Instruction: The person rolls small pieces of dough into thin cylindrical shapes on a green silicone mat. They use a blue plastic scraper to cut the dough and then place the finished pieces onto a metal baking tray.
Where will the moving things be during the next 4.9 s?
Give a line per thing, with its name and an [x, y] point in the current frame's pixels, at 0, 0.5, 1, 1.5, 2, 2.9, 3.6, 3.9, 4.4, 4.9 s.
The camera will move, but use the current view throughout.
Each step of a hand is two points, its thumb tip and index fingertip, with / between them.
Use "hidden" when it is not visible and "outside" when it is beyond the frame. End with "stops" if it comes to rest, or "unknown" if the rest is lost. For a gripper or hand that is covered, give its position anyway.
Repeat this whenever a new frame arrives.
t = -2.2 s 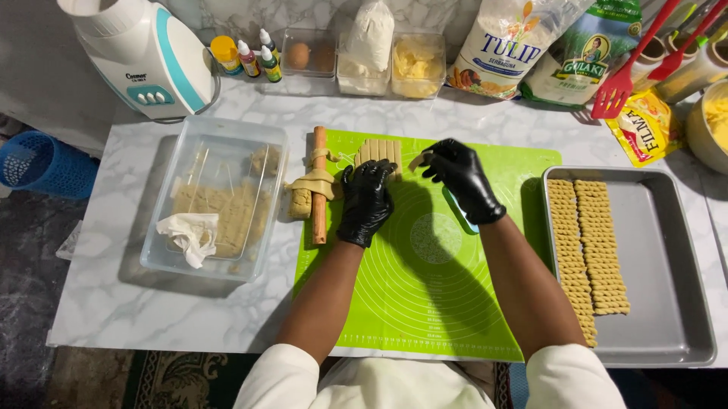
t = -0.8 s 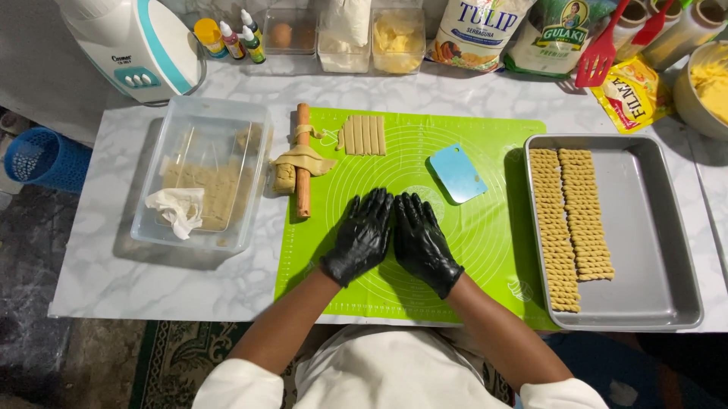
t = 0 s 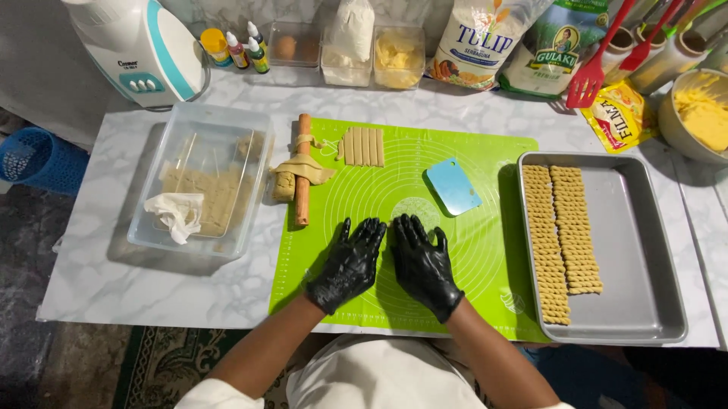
small dough strip: hidden hidden hidden hidden hidden hidden hidden [389, 229] [396, 227] [404, 235]
left hand: [368, 262]/[384, 231] [380, 243]/[389, 211] [384, 228]/[386, 199] [389, 229]/[396, 199] [383, 247]/[390, 218] [378, 256]/[389, 225] [374, 249]/[383, 220] [374, 258]/[384, 226] [386, 246]/[393, 217] [391, 244]/[402, 213]
right hand: [393, 254]/[393, 222] [390, 243]/[394, 214] [392, 234]/[397, 205] [397, 241]/[392, 207] [392, 253]/[395, 219] [390, 262]/[392, 224] [386, 258]/[387, 223] [390, 256]/[396, 220] [389, 248]/[403, 210] [403, 264]/[411, 229]

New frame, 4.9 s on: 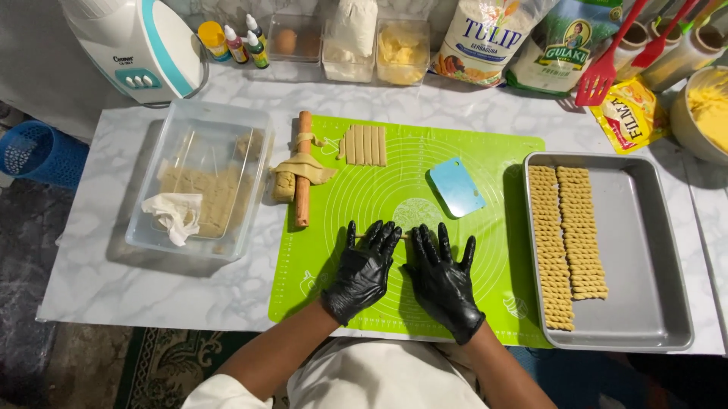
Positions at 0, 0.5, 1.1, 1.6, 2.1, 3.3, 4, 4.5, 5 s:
left hand: [391, 245]/[403, 214] [392, 242]/[404, 214] [389, 240]/[400, 212] [391, 242]/[404, 214] [395, 252]/[411, 225] [387, 246]/[399, 219] [399, 236]/[408, 213] [397, 242]/[404, 208] [396, 225]/[409, 205]
right hand: [403, 267]/[412, 231] [404, 250]/[413, 211] [400, 254]/[421, 215] [403, 253]/[422, 215] [405, 255]/[417, 217] [392, 253]/[400, 216] [400, 258]/[407, 221] [398, 249]/[408, 212] [403, 249]/[406, 213]

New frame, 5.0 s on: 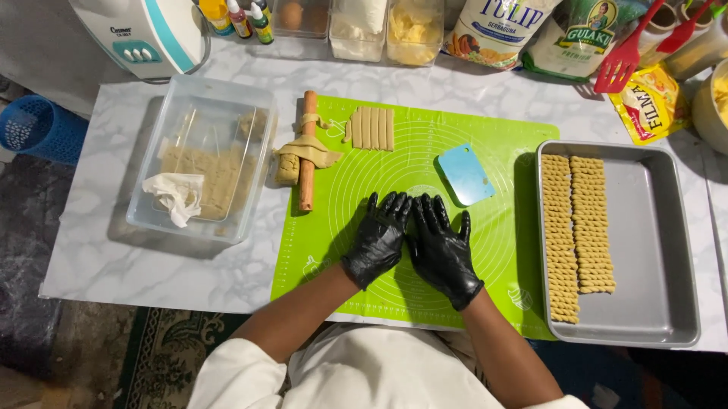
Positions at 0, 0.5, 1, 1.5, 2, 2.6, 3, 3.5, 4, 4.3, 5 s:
small dough strip: hidden hidden [397, 222] [394, 215] [396, 213] [396, 204] [391, 212] [393, 215] [401, 222] [408, 224] [408, 225]
left hand: [402, 214]/[416, 194] [394, 239]/[406, 211] [388, 242]/[393, 210] [372, 238]/[377, 205] [373, 247]/[372, 210] [366, 237]/[374, 216] [381, 207]/[382, 190] [400, 223]/[409, 214] [406, 226]/[409, 208] [408, 229]/[410, 215] [403, 219]/[405, 213]
right hand: [407, 238]/[413, 202] [408, 245]/[414, 208] [391, 251]/[404, 213] [403, 243]/[418, 202] [414, 238]/[425, 200] [429, 203]/[417, 175] [404, 210]/[400, 209] [397, 216]/[397, 203] [412, 216]/[413, 213] [418, 214]/[418, 215] [413, 225]/[410, 218]

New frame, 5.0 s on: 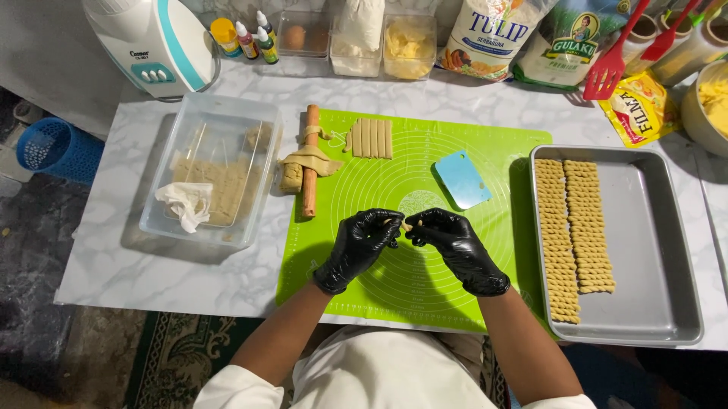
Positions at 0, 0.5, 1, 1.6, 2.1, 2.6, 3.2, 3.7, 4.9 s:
blue plastic scraper: [462, 180] [462, 180] [462, 180] [462, 180] [462, 180] [462, 180] [462, 180] [462, 180] [448, 183]
small dough strip: [406, 226] [398, 223] [399, 221] [396, 222] [389, 211] [383, 208] [385, 210] [388, 211] [391, 210]
left hand: [401, 221]/[403, 215] [399, 227]/[403, 208] [396, 222]/[397, 209] [395, 228]/[395, 210] [381, 212]/[380, 202] [376, 206]/[376, 204] [374, 209]/[374, 206] [386, 208]/[384, 204] [385, 222]/[392, 194]
right hand: [410, 226]/[407, 219] [412, 226]/[410, 216] [410, 229]/[406, 215] [408, 222]/[402, 212] [406, 217]/[404, 203] [397, 206]/[398, 208] [401, 208]/[400, 208] [389, 213]/[387, 205] [435, 202]/[466, 169]

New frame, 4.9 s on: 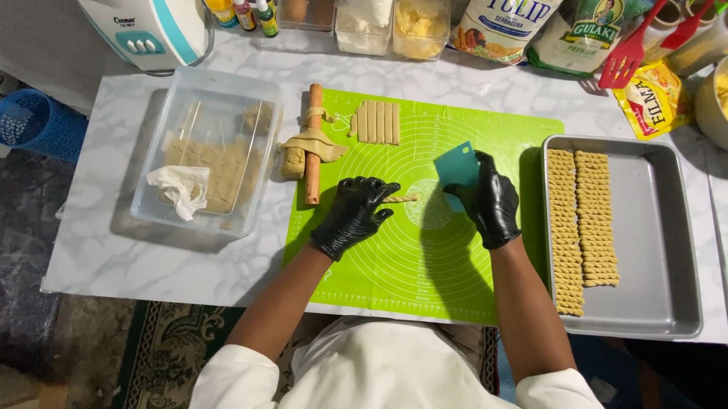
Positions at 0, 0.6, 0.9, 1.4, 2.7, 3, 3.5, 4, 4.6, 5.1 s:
blue plastic scraper: [457, 173] [422, 190] [457, 166] stops
small dough strip: [398, 199] [404, 202] [397, 202] [395, 203] [610, 288] [610, 288] [600, 290] stops
left hand: [392, 211]/[401, 183] [409, 202]/[401, 205] [393, 210]/[392, 200] [387, 202]/[383, 201] [572, 289]/[579, 291] [569, 289]/[572, 291] [450, 213]/[450, 209] [370, 186]/[372, 177] stops
right hand: [444, 191]/[477, 158] [419, 210]/[434, 177] [454, 180]/[489, 147] [412, 205]/[408, 203] [610, 307]/[619, 293] [613, 299]/[621, 289] [605, 294]/[613, 280] [414, 166]/[418, 147] [391, 140]/[388, 131] [410, 106]/[406, 99]

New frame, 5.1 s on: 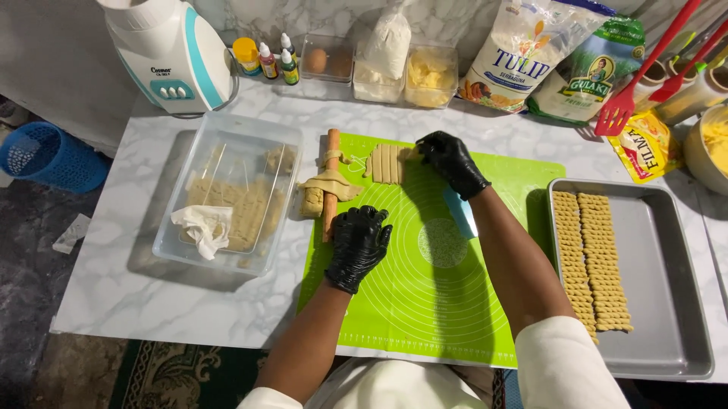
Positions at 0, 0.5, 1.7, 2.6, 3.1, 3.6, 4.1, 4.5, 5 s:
small dough strip: [412, 152] [403, 193] hidden hidden hidden hidden hidden hidden hidden
left hand: [388, 227]/[385, 212] [400, 226]/[379, 192] [402, 256]/[410, 220] [401, 256]/[411, 230] [393, 300]/[411, 264] [400, 283]/[417, 249] [398, 265]/[419, 240] [399, 267]/[420, 240] [386, 262]/[413, 235]
right hand: [422, 148]/[418, 141] [417, 187]/[416, 183] [410, 269]/[406, 223] [407, 261]/[408, 225] [413, 303]/[411, 267] [415, 291]/[412, 254] [414, 283]/[414, 249] [412, 280]/[419, 246] [406, 274]/[409, 241]

